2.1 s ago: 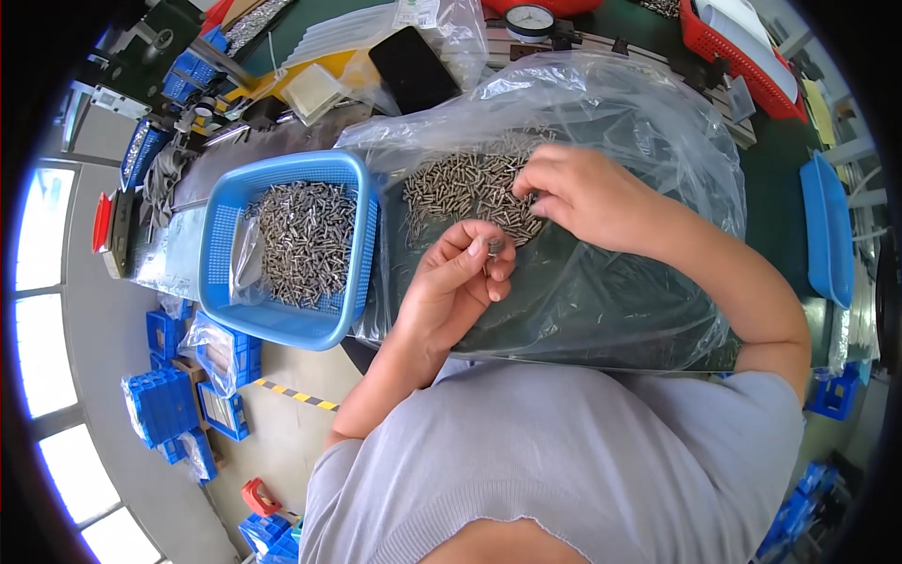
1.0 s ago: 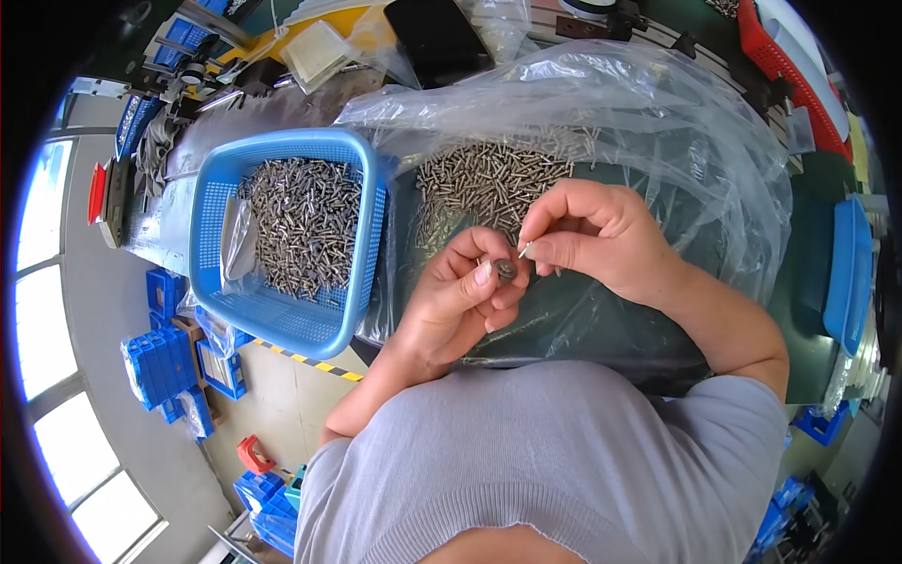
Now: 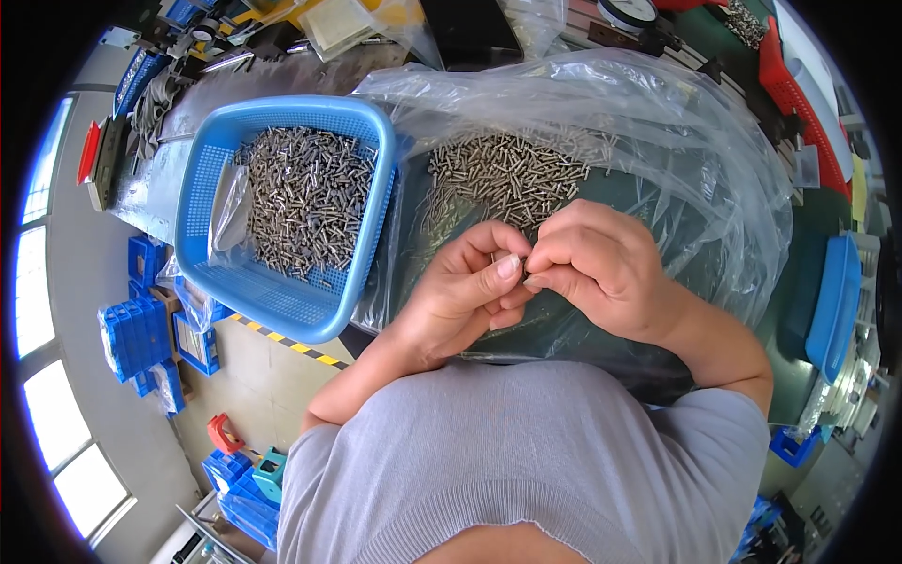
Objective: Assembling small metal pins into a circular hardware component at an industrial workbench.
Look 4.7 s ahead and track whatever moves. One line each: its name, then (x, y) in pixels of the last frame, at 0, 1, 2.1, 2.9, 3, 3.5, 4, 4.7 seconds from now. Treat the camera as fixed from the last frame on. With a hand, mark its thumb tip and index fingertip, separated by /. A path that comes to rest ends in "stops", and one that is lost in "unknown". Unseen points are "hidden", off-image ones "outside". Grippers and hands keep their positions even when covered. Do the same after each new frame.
small round metal component: (523, 266) (506, 252) (514, 258) (514, 259) (516, 258) (471, 240) (486, 241) (471, 241)
left hand: (511, 255)/(525, 254) (486, 245)/(506, 245) (501, 250)/(520, 242) (504, 249)/(524, 246) (501, 246)/(522, 243) (449, 241)/(482, 211) (459, 233)/(494, 215) (440, 231)/(473, 219)
right hand: (542, 272)/(545, 260) (563, 226)/(562, 211) (533, 262)/(538, 248) (530, 260)/(540, 242) (533, 255)/(542, 239) (546, 235)/(542, 220) (534, 237)/(534, 225) (525, 236)/(527, 228)

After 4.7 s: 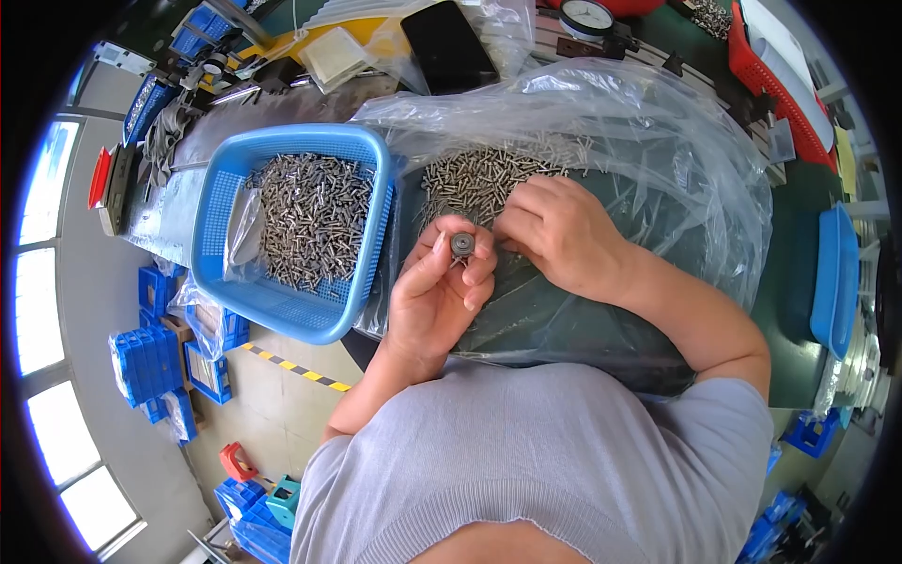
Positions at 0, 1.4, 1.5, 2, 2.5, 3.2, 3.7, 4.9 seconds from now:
small round metal component: (462, 245) (494, 258) (496, 260) (475, 242) (484, 247) (496, 258) stops
left hand: (434, 237)/(462, 225) (474, 241)/(501, 244) (479, 244)/(505, 247) (451, 235)/(476, 234) (460, 237)/(482, 237) (479, 244)/(500, 245) (483, 246)/(506, 248) (477, 244)/(494, 246)
right hand: (514, 241)/(515, 233) (509, 262)/(499, 236) (513, 264)/(505, 240) (533, 227)/(532, 211) (519, 239)/(521, 228) (511, 255)/(517, 248) (510, 256)/(515, 237) (521, 255)/(529, 250)

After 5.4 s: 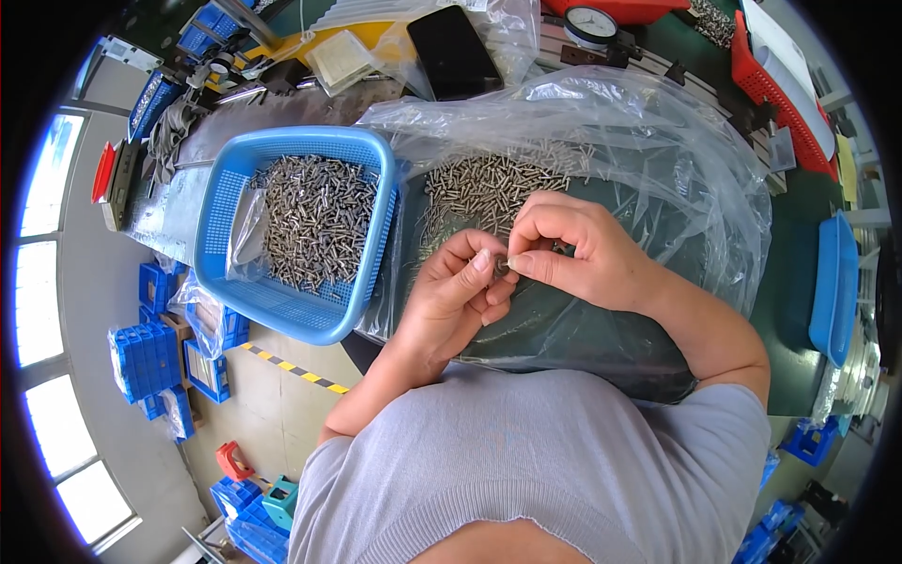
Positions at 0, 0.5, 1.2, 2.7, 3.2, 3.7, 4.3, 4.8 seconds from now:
small round metal component: (500, 265) (502, 265) (494, 256) (499, 264) (497, 263) (470, 245) (479, 251) (484, 255)
left hand: (482, 248)/(499, 253) (483, 247)/(506, 249) (473, 244)/(495, 240) (480, 244)/(498, 250) (479, 247)/(502, 249) (444, 239)/(479, 226) (454, 244)/(482, 228) (460, 241)/(489, 242)
right hand: (523, 266)/(527, 256) (518, 262)/(517, 244) (529, 242)/(532, 230) (513, 262)/(511, 255) (515, 260)/(514, 244) (515, 244)/(511, 229) (522, 249)/(520, 238) (518, 250)/(527, 241)

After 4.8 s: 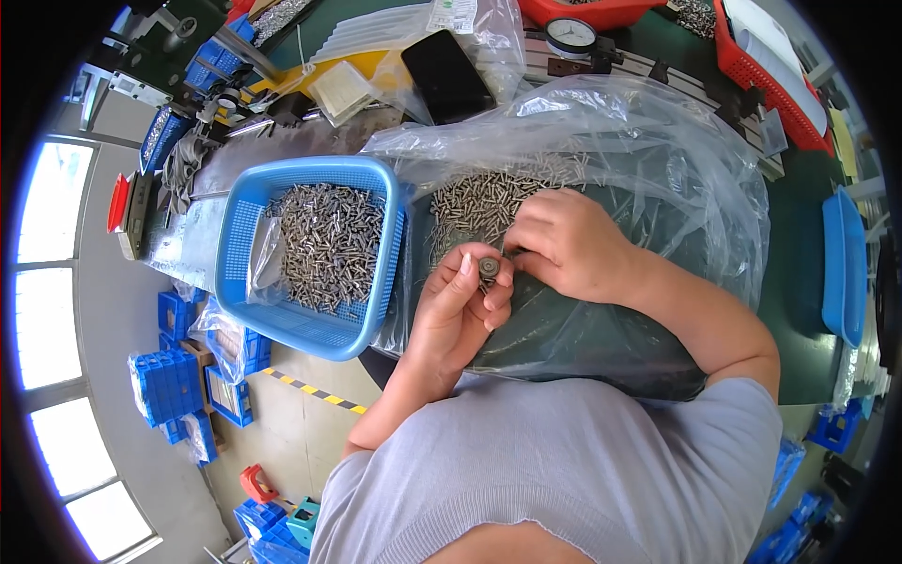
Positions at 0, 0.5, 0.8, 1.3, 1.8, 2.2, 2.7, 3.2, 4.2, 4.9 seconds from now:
small metal pin: hidden (503, 243) (508, 255) hidden hidden hidden (500, 263) (502, 265) hidden (502, 258)
left hand: (465, 255)/(493, 254) (468, 257)/(494, 253) (475, 261)/(499, 256) (479, 258)/(503, 256) (479, 261)/(499, 260) (475, 260)/(492, 261) (474, 259)/(491, 260) (476, 258)/(495, 260) (481, 265)/(495, 267) (481, 257)/(501, 261)
right hand: (522, 260)/(530, 250) (525, 246)/(522, 235) (518, 249)/(517, 243) (512, 265)/(512, 257) (510, 270)/(505, 260) (509, 273)/(509, 266) (513, 265)/(510, 257) (517, 259)/(519, 253) (517, 275)/(519, 268) (517, 268)/(515, 251)

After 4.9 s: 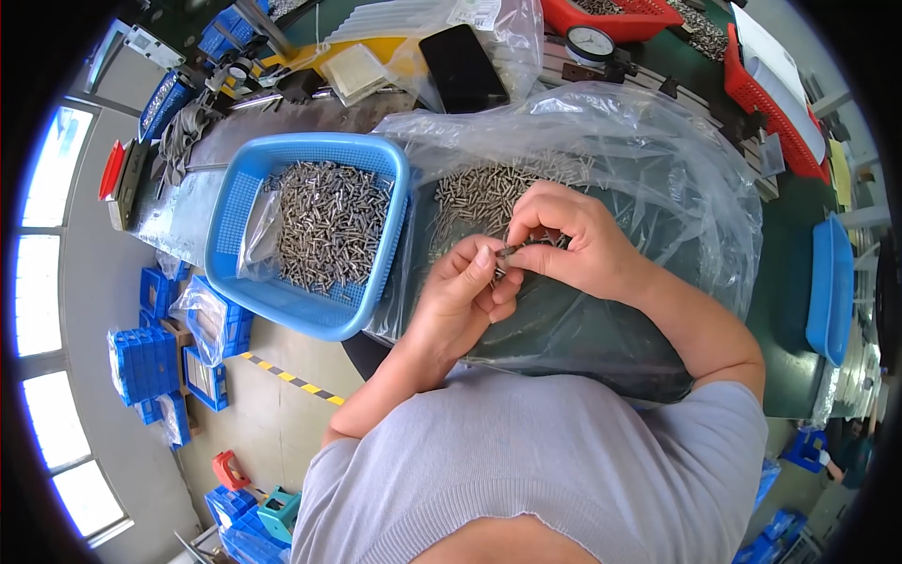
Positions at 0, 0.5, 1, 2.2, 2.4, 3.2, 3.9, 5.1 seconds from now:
small round metal component: (500, 262) (490, 251) (501, 258) (472, 246) (474, 248) (498, 263) (499, 269) (495, 254)
left hand: (487, 248)/(505, 253) (470, 250)/(490, 236) (484, 252)/(501, 248) (448, 242)/(477, 234) (447, 242)/(475, 234) (480, 252)/(496, 249) (483, 256)/(499, 254) (478, 247)/(496, 243)
right hand: (520, 262)/(521, 245) (545, 250)/(542, 237) (526, 252)/(530, 249) (527, 240)/(521, 225) (519, 251)/(518, 239) (516, 260)/(513, 255) (517, 264)/(518, 256) (533, 245)/(537, 231)

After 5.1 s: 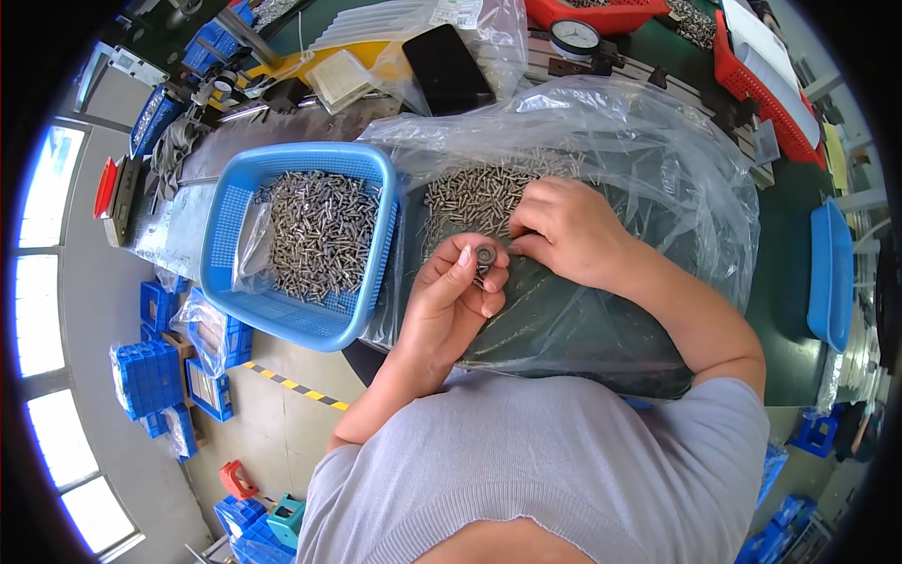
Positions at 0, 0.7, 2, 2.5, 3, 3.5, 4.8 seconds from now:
right hand: (524, 244)/(527, 231) (503, 256)/(504, 252) (513, 243)/(513, 232) (513, 247)/(517, 236) (506, 261)/(507, 251) (508, 265)/(508, 248) (502, 258)/(509, 254)

